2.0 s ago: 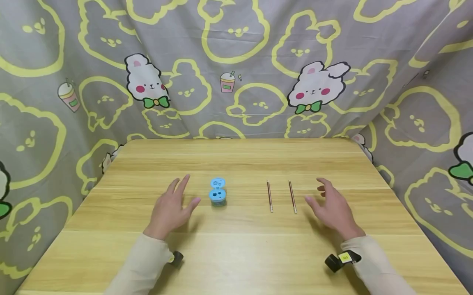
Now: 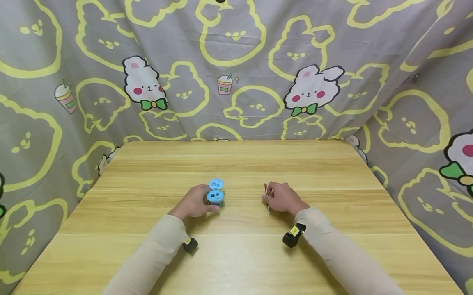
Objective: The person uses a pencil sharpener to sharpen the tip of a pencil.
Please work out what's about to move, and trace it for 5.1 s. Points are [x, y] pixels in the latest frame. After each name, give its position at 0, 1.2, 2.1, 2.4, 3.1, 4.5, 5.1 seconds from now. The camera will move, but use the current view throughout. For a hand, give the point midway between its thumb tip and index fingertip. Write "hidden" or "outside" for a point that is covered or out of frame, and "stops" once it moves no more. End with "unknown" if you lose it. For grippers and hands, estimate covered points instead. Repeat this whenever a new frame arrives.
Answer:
blue pencil sharpener with flip lid: [215, 197] [216, 193] [214, 183] [212, 182] [216, 180] [229, 182] [232, 183]
red striped pencil: [267, 197] [264, 193] [273, 182] [272, 178] [266, 178] [249, 184] [248, 184]
left hand: [216, 200] [218, 197] [215, 187] [216, 184] [218, 181] [233, 183] [234, 184]
right hand: [266, 198] [268, 201] [275, 184] [275, 181] [268, 180] [253, 185] [250, 187]

